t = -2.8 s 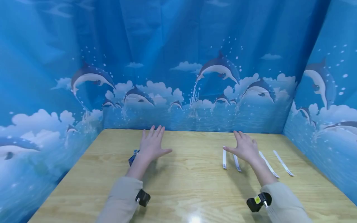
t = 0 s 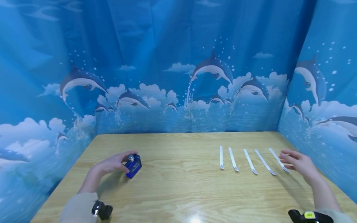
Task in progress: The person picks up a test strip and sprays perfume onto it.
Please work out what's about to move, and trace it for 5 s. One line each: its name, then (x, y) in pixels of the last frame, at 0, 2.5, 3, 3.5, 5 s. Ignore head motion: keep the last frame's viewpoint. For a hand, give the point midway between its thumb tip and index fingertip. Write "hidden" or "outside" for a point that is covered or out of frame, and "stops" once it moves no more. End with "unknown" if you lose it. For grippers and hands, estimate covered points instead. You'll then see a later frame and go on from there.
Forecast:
blue perfume bottle: (133, 167) (135, 167) (135, 160) (135, 154) (151, 151)
white paper test strip: (278, 160) hidden hidden hidden (249, 149)
left hand: (133, 162) (136, 164) (136, 154) (138, 147) (157, 143)

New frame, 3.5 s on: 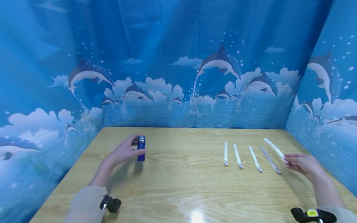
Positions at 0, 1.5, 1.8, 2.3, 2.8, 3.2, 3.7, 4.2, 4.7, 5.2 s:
blue perfume bottle: (141, 148) (156, 146) (159, 148) (167, 151) (176, 151) (180, 151) (184, 152) (187, 153) stops
white paper test strip: hidden (256, 147) (250, 147) (240, 148) (233, 150) (228, 152) (221, 154) (217, 156) stops
left hand: (143, 141) (162, 137) (166, 140) (175, 143) (185, 145) (189, 145) (193, 146) (196, 147) stops

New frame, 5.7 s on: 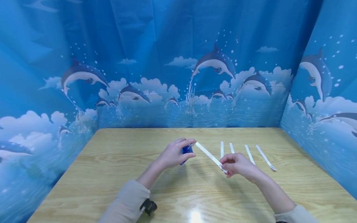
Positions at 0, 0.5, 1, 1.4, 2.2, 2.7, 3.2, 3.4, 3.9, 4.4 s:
blue perfume bottle: (186, 153) (185, 152) (186, 153) (191, 155) (196, 157) (195, 156) (193, 155) (190, 155) (188, 154) (183, 154)
white paper test strip: (210, 156) (212, 156) (213, 156) (212, 157) (214, 157) (214, 157) (214, 156) (214, 156) (217, 156) (223, 154)
left hand: (196, 148) (195, 147) (196, 148) (200, 152) (206, 156) (205, 155) (203, 153) (201, 151) (197, 149) (192, 147)
right hand: (220, 167) (221, 167) (222, 166) (221, 166) (222, 167) (223, 167) (223, 167) (223, 166) (225, 165) (230, 163)

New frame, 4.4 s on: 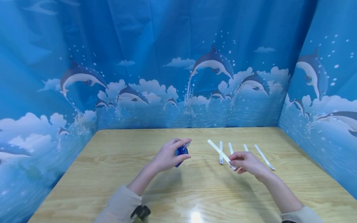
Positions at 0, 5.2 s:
blue perfume bottle: (182, 154) (169, 151)
white paper test strip: (221, 154) (281, 155)
left hand: (191, 147) (177, 143)
right hand: (228, 163) (279, 164)

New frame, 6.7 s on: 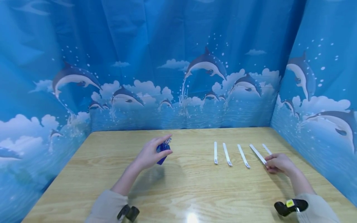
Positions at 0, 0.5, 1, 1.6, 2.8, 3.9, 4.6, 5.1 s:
blue perfume bottle: (163, 152) (164, 151) (163, 152) (164, 152) (166, 152) (169, 152) (173, 153) (174, 154)
white paper test strip: (258, 155) (256, 148) (250, 145) (236, 144) (216, 149) (201, 156) stops
left hand: (172, 142) (173, 142) (172, 142) (172, 144) (175, 145) (178, 145) (182, 148) (183, 149)
right hand: (265, 165) (262, 160) (254, 155) (241, 153) (220, 156) (207, 164) stops

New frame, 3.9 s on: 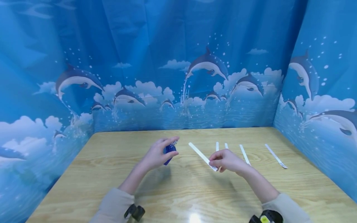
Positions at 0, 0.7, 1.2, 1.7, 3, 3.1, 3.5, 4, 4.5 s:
blue perfume bottle: (170, 152) (174, 154) (175, 154) (173, 153) (178, 153) (178, 153) stops
left hand: (179, 145) (183, 148) (184, 149) (182, 148) (187, 149) (188, 149) (190, 151) stops

